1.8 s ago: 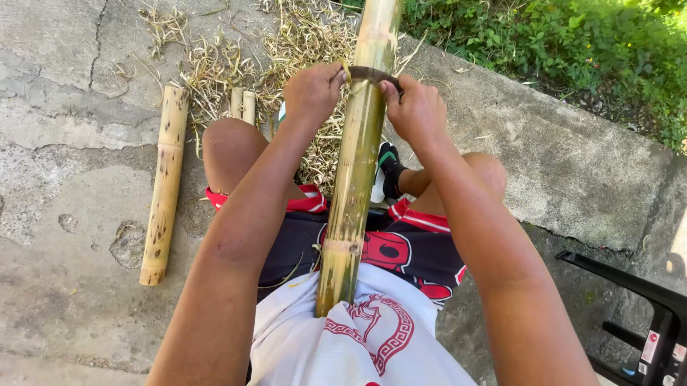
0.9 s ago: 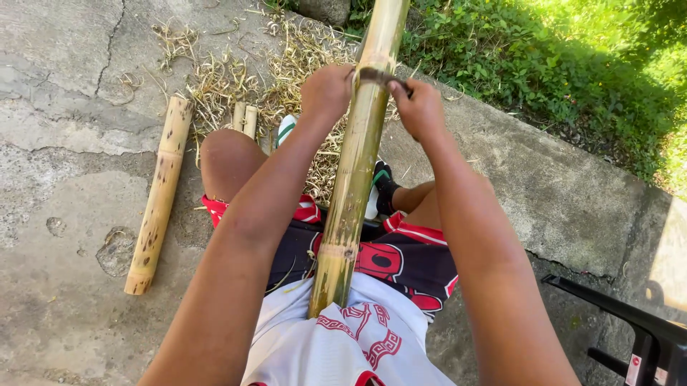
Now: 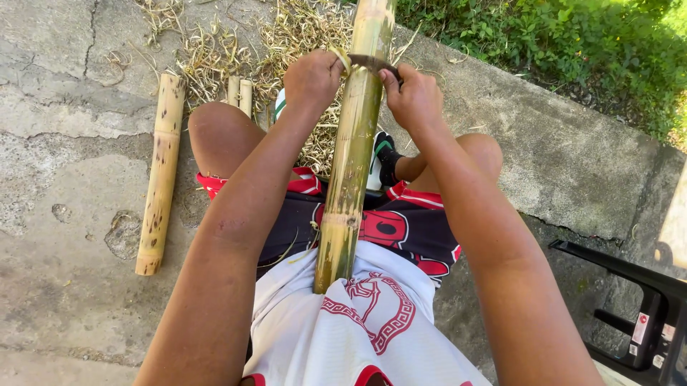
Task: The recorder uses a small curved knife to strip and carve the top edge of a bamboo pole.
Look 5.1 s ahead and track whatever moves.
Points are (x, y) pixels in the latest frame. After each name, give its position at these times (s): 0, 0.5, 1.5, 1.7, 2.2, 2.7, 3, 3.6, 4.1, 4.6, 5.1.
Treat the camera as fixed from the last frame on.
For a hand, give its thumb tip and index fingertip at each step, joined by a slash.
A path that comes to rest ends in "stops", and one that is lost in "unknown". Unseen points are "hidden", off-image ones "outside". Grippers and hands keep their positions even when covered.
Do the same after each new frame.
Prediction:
small curved knife: (372, 62) (367, 170) (363, 107) (362, 142) (366, 160) (375, 18) (377, 34) (363, 123) (371, 67) (371, 24) (371, 62)
left hand: (343, 58)/(335, 65) (332, 172)/(317, 176) (336, 102)/(331, 105) (329, 137)/(327, 136) (336, 158)/(327, 161) (342, 2)/(337, 15) (341, 20)/(331, 35) (329, 117)/(319, 126) (333, 58)/(324, 75) (338, 15)/(330, 32) (339, 57)/(331, 65)
right hand: (382, 69)/(396, 84) (377, 177)/(392, 184) (374, 113)/(389, 124) (371, 145)/(386, 152) (379, 168)/(388, 181) (386, 22)/(393, 42) (385, 41)/(393, 61) (375, 131)/(386, 145) (382, 72)/(387, 90) (381, 29)/(390, 44) (381, 69)/(393, 83)

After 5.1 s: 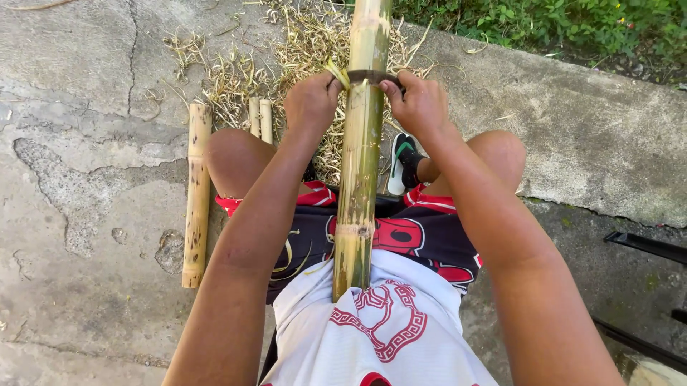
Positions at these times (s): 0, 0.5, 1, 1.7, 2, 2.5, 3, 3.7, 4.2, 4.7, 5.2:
small curved knife: (372, 76) (371, 154) (371, 166) (376, 22) (373, 39) (373, 95) (360, 214) (372, 35) (370, 63) (367, 117) (360, 208)
left hand: (340, 78)/(335, 86) (333, 156)/(328, 160) (335, 173)/(328, 181) (354, 10)/(334, 10) (349, 30)/(328, 32) (348, 86)/(329, 93) (323, 226)/(314, 224) (335, 29)/(325, 30) (335, 57)/(324, 61) (329, 115)/(317, 120) (323, 224)/(313, 228)
right hand: (383, 81)/(400, 92) (380, 161)/(399, 167) (382, 169)/(392, 176) (383, 28)/(386, 44) (381, 46)/(386, 63) (381, 101)/(390, 114) (367, 223)/(377, 222) (378, 41)/(385, 60) (377, 70)/(386, 84) (374, 123)/(388, 132) (372, 212)/(372, 206)

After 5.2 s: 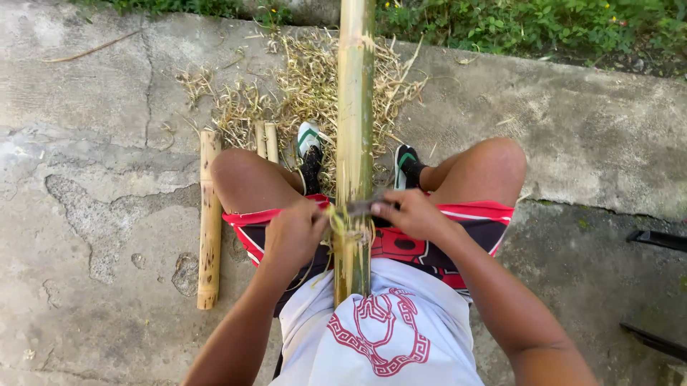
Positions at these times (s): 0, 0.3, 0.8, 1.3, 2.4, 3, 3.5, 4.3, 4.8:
small curved knife: (363, 207) (366, 117) (368, 14) outside (364, 101) (359, 61) (372, 5) (367, 76) (358, 139)
left hand: (329, 224)/(320, 229) (330, 115)/(322, 121) (344, 5)/(332, 6) outside (340, 94)/(322, 103) (333, 53)/(317, 63) (349, 1)/outside (346, 74)/(322, 68) (334, 141)/(315, 134)
right hand: (374, 208)/(375, 205) (373, 120)/(384, 129) (377, 19)/(383, 36) outside/(377, 12) (371, 106)/(379, 120) (366, 65)/(373, 76) (378, 7)/(386, 26) (372, 81)/(380, 94) (365, 144)/(376, 156)

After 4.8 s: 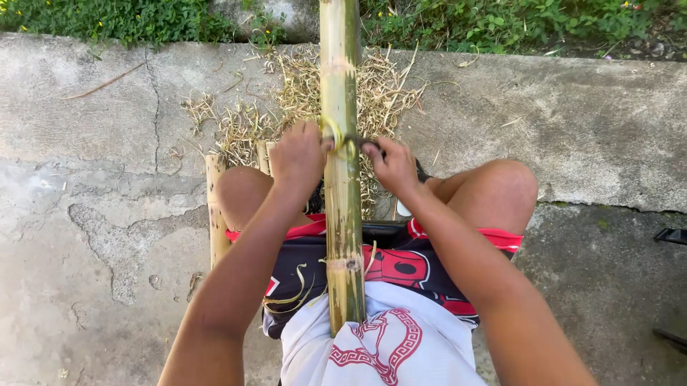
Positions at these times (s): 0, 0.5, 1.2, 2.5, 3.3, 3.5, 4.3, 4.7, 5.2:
small curved knife: (357, 142) (350, 148) (351, 54) (357, 178) (351, 69) (352, 79) (351, 152) (354, 256) (352, 89)
left hand: (333, 146)/(314, 141) (220, 129)/(259, 134) (325, 45)/(314, 44) (324, 190)/(322, 190) (328, 62)/(314, 62) (329, 72)/(317, 74) (328, 149)/(314, 152) (325, 271)/(317, 272) (319, 77)/(310, 82)
right hand: (365, 146)/(379, 156) (363, 157)/(371, 169) (362, 64)/(364, 82) (370, 178)/(379, 184) (360, 78)/(365, 95) (361, 89)/(364, 105) (365, 158)/(371, 164) (368, 250)/(377, 246) (358, 95)/(366, 112)

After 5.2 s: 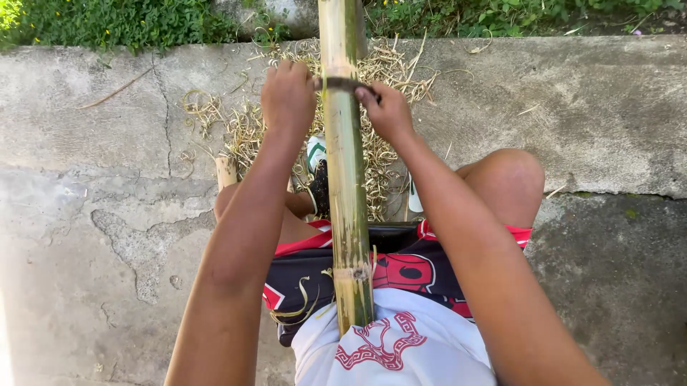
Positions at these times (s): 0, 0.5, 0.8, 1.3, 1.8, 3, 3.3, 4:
small curved knife: (350, 85) (351, 75) (350, 81) (352, 85) (351, 85) (357, 77) (357, 87) (364, 88)
left hand: (314, 75)/(306, 81) (318, 71)/(309, 75) (319, 79)/(307, 83) (322, 80)/(310, 83) (314, 75)/(309, 88) (324, 69)/(314, 76) (328, 89)/(313, 98) (339, 86)/(321, 89)
right hand: (357, 91)/(367, 107) (360, 80)/(367, 95) (360, 88)/(370, 103) (360, 92)/(366, 107) (362, 87)/(366, 105) (368, 82)/(376, 98) (370, 92)/(376, 108) (376, 99)/(383, 111)

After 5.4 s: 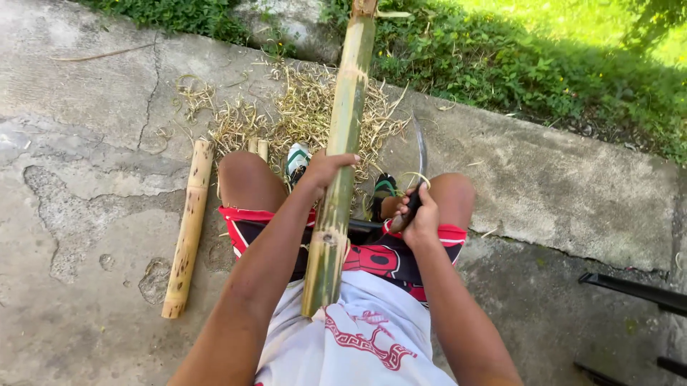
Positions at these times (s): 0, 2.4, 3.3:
long green bamboo pole: (342, 150) (363, 147) (363, 147)
small curved knife: (422, 172) (361, 21) (363, 77)
right hand: (426, 183)/(412, 192) (365, 18)/(377, 28) (373, 83)/(383, 95)

